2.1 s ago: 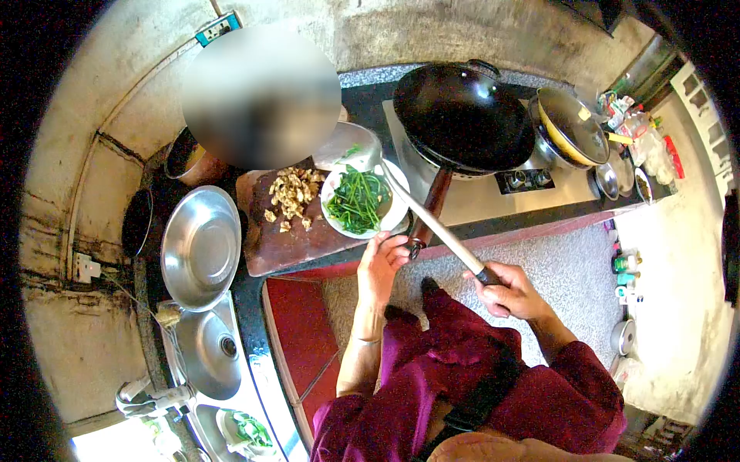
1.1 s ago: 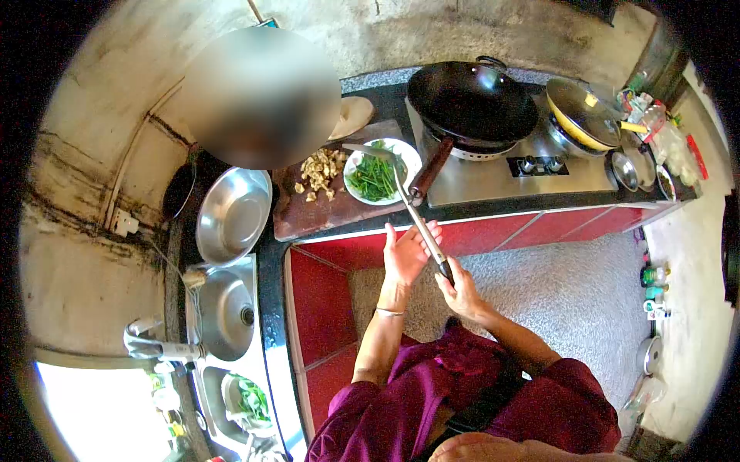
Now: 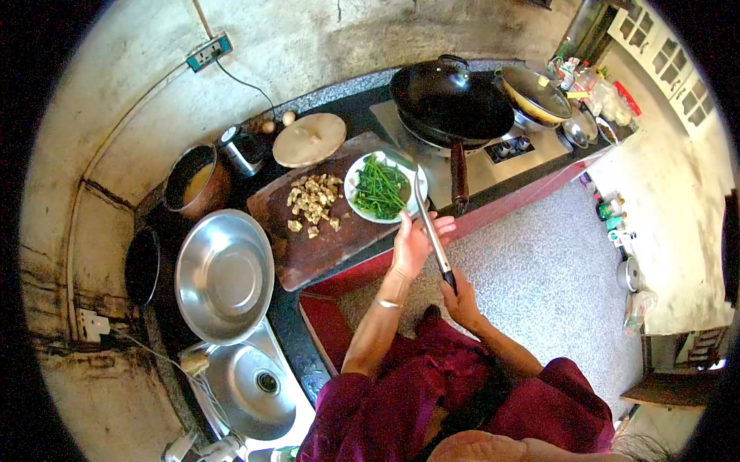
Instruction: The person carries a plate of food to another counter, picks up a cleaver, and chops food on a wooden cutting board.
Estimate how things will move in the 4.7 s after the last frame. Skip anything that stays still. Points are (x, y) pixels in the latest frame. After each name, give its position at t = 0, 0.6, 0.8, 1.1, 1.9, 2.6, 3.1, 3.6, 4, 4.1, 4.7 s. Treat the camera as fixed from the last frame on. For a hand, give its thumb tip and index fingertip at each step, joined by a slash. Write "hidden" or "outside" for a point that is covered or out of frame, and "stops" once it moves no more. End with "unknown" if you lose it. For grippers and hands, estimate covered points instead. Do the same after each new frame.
long metal spatula: (427, 219) (422, 220) (427, 218) (419, 224) (422, 221) (512, 113) (479, 111) (484, 117) stops
white plate of green vegetables: (385, 186) (385, 186) (385, 186) (385, 186) (385, 186) (385, 186) (385, 186) (384, 186) (386, 185) (385, 186) (421, 229)
left hand: (400, 211)/(438, 214) (398, 213)/(439, 213) (404, 215)/(442, 218) (402, 217)/(437, 220) (405, 223)/(436, 222) (380, 238)/(376, 231) (383, 222)/(373, 217) (347, 211)/(352, 209) (343, 186)/(353, 185) (343, 184)/(353, 184) (378, 218)/(383, 218)
right hand: (443, 287)/(445, 276) (444, 293)/(446, 279) (450, 286)/(451, 273) (446, 289)/(447, 276) (448, 291)/(448, 282) (536, 148)/(537, 145) (503, 130)/(509, 120) (508, 188)/(503, 191) (426, 175)/(418, 179) (427, 174)/(417, 180) (460, 230)/(455, 234)

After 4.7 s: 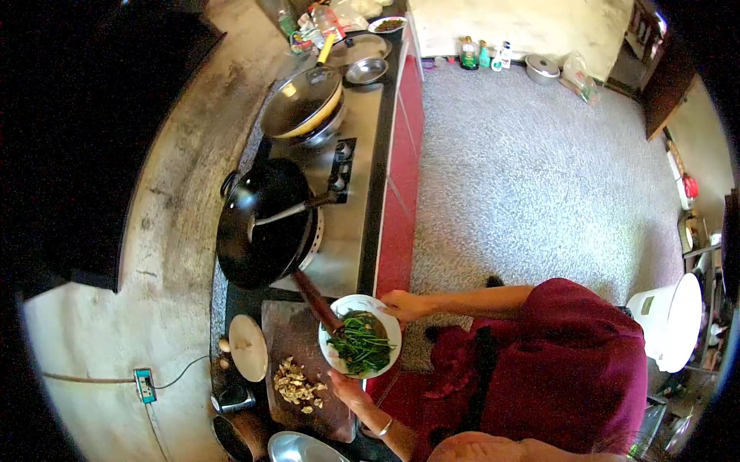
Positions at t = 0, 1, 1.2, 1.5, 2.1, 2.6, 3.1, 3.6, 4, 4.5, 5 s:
white plate of green vegetables: (360, 336) (481, 112) (473, 80) (471, 56) (462, 20) (424, 5) (400, 10) (396, 12) (396, 12) (396, 12) hidden
left hand: (327, 372)/(334, 358) (445, 106)/(452, 109) (440, 70)/(448, 75) (449, 46)/(450, 49) (447, 15)/(445, 19) outside/(411, 4) (383, 7)/(388, 11) (382, 6)/(376, 13) (415, 15)/(419, 15) (457, 41)/(463, 41) (512, 81)/(516, 79)
right hand: (378, 310)/(382, 309) (511, 104)/(505, 113) (501, 78)/(497, 86) (497, 56)/(494, 63) (480, 16)/(478, 22) (442, 3)/(440, 7) (414, 6)/(413, 10) (413, 6)/(411, 12) (426, 20)/(428, 25) (456, 41)/(458, 46) (494, 59)/(497, 66)

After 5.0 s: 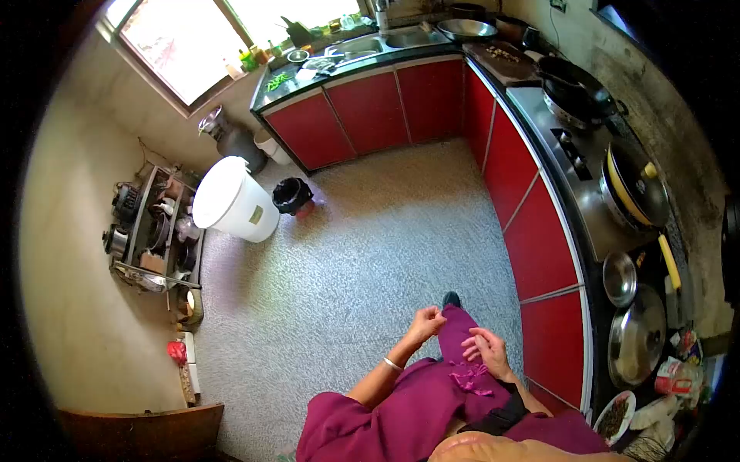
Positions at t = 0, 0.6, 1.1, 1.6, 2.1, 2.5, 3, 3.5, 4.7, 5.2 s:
cleaver with black handle: (312, 72) (312, 72) (312, 72) (312, 72) (312, 72) (312, 72) (306, 70) (351, 46) (475, 49) (515, 49)
left hand: (446, 318)/(438, 321) (435, 224)/(431, 223) (374, 171)/(375, 169) (337, 106)/(336, 106) (330, 77)/(322, 79) (319, 84)/(307, 87) (291, 72)/(283, 73) (326, 64)/(320, 59) (400, 40)/(401, 34) (503, 44)/(509, 37)
right hand: (479, 336)/(471, 331) (441, 216)/(435, 216) (390, 173)/(386, 176) (361, 126)/(360, 128) (356, 73)/(356, 74) (328, 68)/(329, 64) (315, 69)/(318, 69) (348, 51)/(352, 54) (459, 56)/(464, 60) (505, 55)/(511, 58)

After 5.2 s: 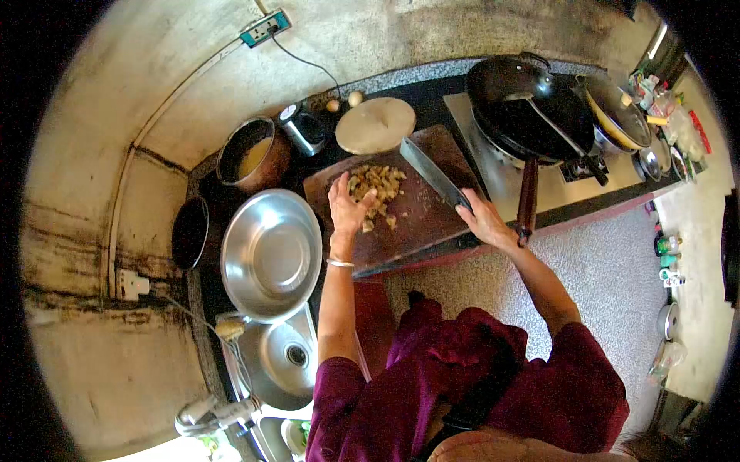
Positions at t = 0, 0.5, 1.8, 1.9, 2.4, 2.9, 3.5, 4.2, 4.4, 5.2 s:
cleaver with black handle: (435, 177) (448, 176) (436, 190) (431, 189) (414, 186) (410, 178) (410, 180) (405, 164) (412, 165) (422, 155)
round wooden lid: (375, 125) (376, 125) (263, 152) (255, 165) (220, 186) (232, 156) (247, 151) (245, 146) stops
left hand: (373, 193)/(344, 173) (381, 124)/(364, 115) (264, 154)/(274, 145) (254, 166)/(263, 157) (213, 187)/(218, 178) (224, 143)/(219, 143) (234, 137)/(229, 142) (381, 179)/(359, 156) (394, 179)/(376, 159) (414, 177)/(410, 153)
right hand: (459, 207)/(463, 196) (473, 211)/(475, 200) (455, 234)/(455, 222) (452, 232)/(452, 220) (438, 229)/(439, 216) (426, 223)/(432, 208) (426, 220)/(433, 202) (425, 199)/(430, 180) (434, 202)/(439, 182) (439, 189)/(444, 176)

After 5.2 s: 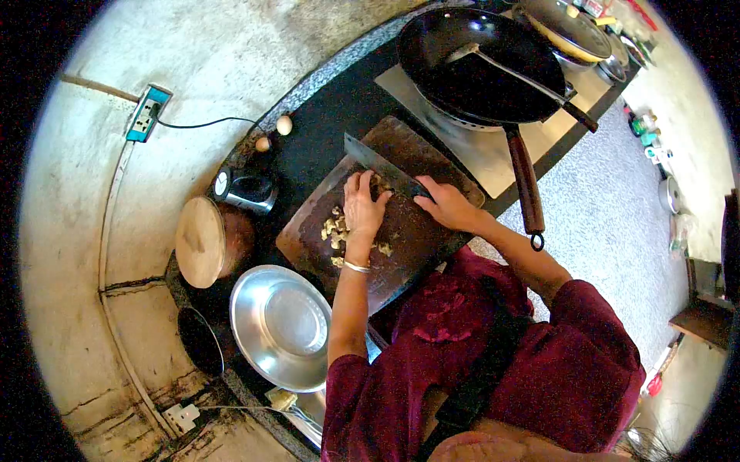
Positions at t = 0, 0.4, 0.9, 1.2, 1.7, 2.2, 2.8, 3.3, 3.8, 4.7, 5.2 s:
cleaver with black handle: (385, 167) (377, 168) (355, 161) (366, 169) (365, 169) (363, 171) (366, 165) (364, 163) (359, 154) (360, 168) (361, 174)
left hand: (386, 194)/(370, 170) (383, 193)/(373, 179) (380, 189)/(371, 181) (381, 192)/(371, 187) (381, 193)/(372, 188) (378, 190)/(372, 186) (380, 193)/(370, 185) (378, 199)/(370, 186) stops
right hand: (420, 199)/(419, 181) (416, 203)/(415, 181) (403, 198)/(403, 173) (406, 203)/(410, 188) (406, 200)/(413, 186) (403, 199)/(409, 185) (400, 193)/(407, 179) (402, 190)/(408, 175) (399, 186)/(406, 172) (389, 192)/(396, 178) (395, 196)/(402, 183)

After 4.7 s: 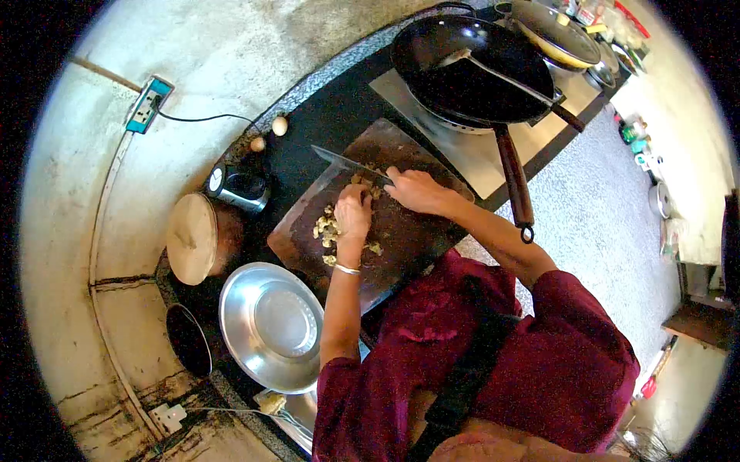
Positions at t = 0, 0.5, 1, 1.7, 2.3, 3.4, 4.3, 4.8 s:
cleaver with black handle: (353, 165) (353, 171) (352, 172) (340, 160) (344, 165) (354, 175) (377, 143) (335, 142)
pile of pale brown food pieces: (343, 217) (344, 217) (345, 216) (346, 218) (348, 218) (347, 219) (362, 215) (354, 221)
left hand: (366, 197)/(362, 188) (364, 198)/(362, 188) (366, 197)/(363, 190) (365, 197)/(362, 192) (363, 198)/(360, 196) (363, 197)/(360, 197) (356, 177)/(356, 160) (352, 185)/(347, 178)
right hand: (381, 189)/(388, 177) (387, 194)/(393, 182) (391, 197)/(398, 183) (382, 195)/(390, 181) (383, 202)/(392, 190) (386, 200)/(394, 189) (404, 175)/(415, 167) (369, 178)/(382, 169)

